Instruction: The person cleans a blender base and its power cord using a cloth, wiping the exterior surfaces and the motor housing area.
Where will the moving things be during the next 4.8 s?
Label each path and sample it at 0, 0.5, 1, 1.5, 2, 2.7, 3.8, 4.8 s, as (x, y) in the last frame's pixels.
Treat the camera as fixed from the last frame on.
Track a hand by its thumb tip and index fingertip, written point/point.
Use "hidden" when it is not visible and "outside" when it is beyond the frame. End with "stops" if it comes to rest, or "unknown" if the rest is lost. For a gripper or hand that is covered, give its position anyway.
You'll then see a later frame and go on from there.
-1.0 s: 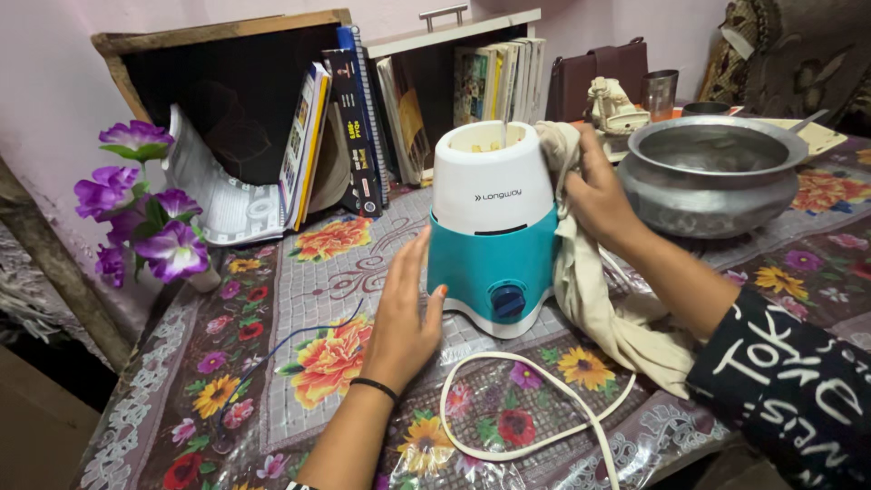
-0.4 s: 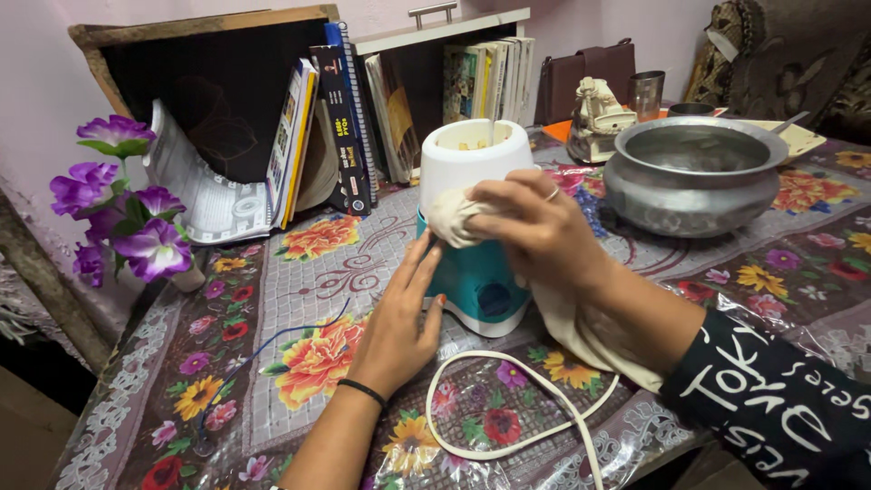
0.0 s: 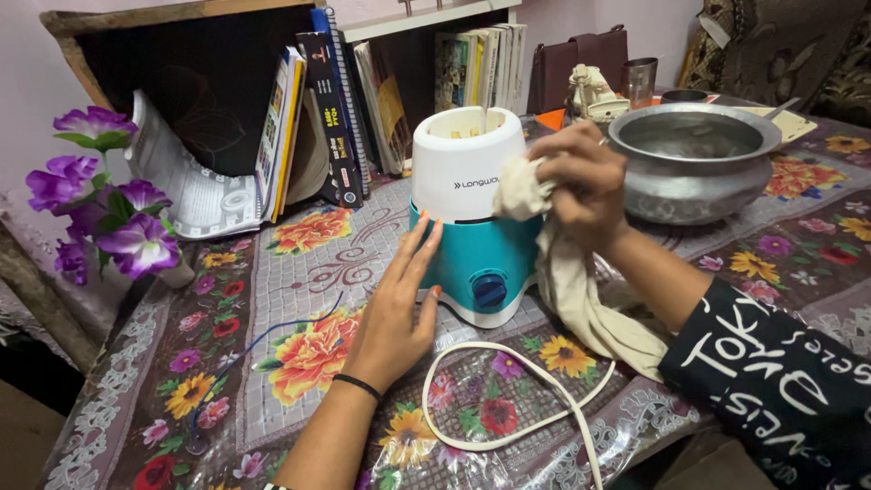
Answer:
cream cleaning cloth: (569, 279) (572, 274) (593, 250) (623, 233) (624, 216) (626, 247) (595, 395) (629, 347)
white power cord: (510, 351) (510, 351) (527, 366) (532, 368) (390, 333) (489, 32) (507, 384) (557, 228)
left hand: (435, 293)/(439, 224) (432, 296)/(435, 225) (480, 345)/(468, 330) (468, 328)/(477, 314) (252, 224)/(254, 234) (355, 81)/(354, 84) (310, 402)/(331, 405) (502, 132)/(483, 143)
right hand: (560, 189)/(546, 181) (560, 179)/(549, 169) (612, 139)/(598, 123) (670, 120)/(660, 105) (650, 124)/(633, 125) (608, 127)/(588, 152) (561, 339)/(555, 367) (575, 260)/(556, 281)

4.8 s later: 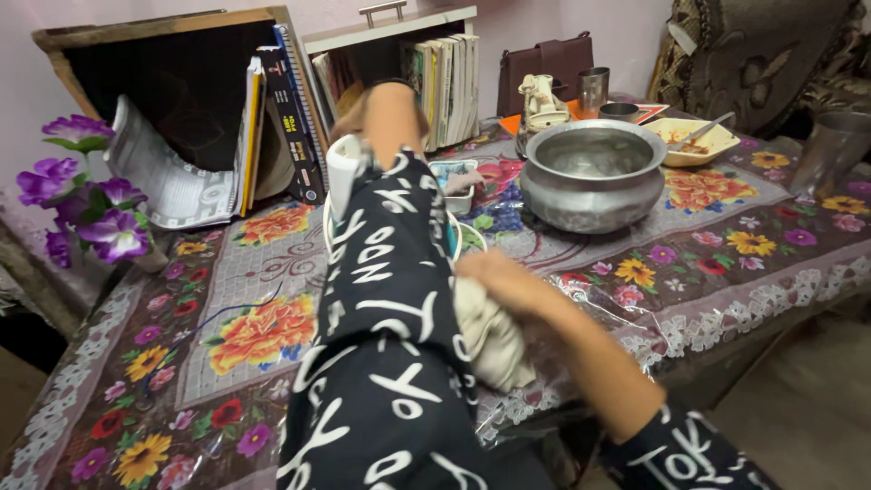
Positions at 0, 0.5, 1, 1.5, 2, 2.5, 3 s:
cream cleaning cloth: (490, 338) (510, 312) (507, 306) (489, 318) (487, 317) (496, 286) (421, 269)
white power cord: (470, 231) (357, 264) (362, 250) (399, 243) (404, 253) (402, 250) (357, 269)
left hand: (417, 145)/(407, 153) (494, 219)/(490, 204) (449, 254)/(466, 229) (387, 277)/(395, 251) (390, 263)/(379, 253) (391, 269)/(378, 259) (341, 190)/(289, 149)
right hand: (446, 263)/(438, 280) (494, 244)/(482, 182) (480, 263)/(456, 231) (438, 269)/(425, 235) (423, 230)/(418, 212) (474, 192)/(460, 179) (379, 208)/(383, 148)

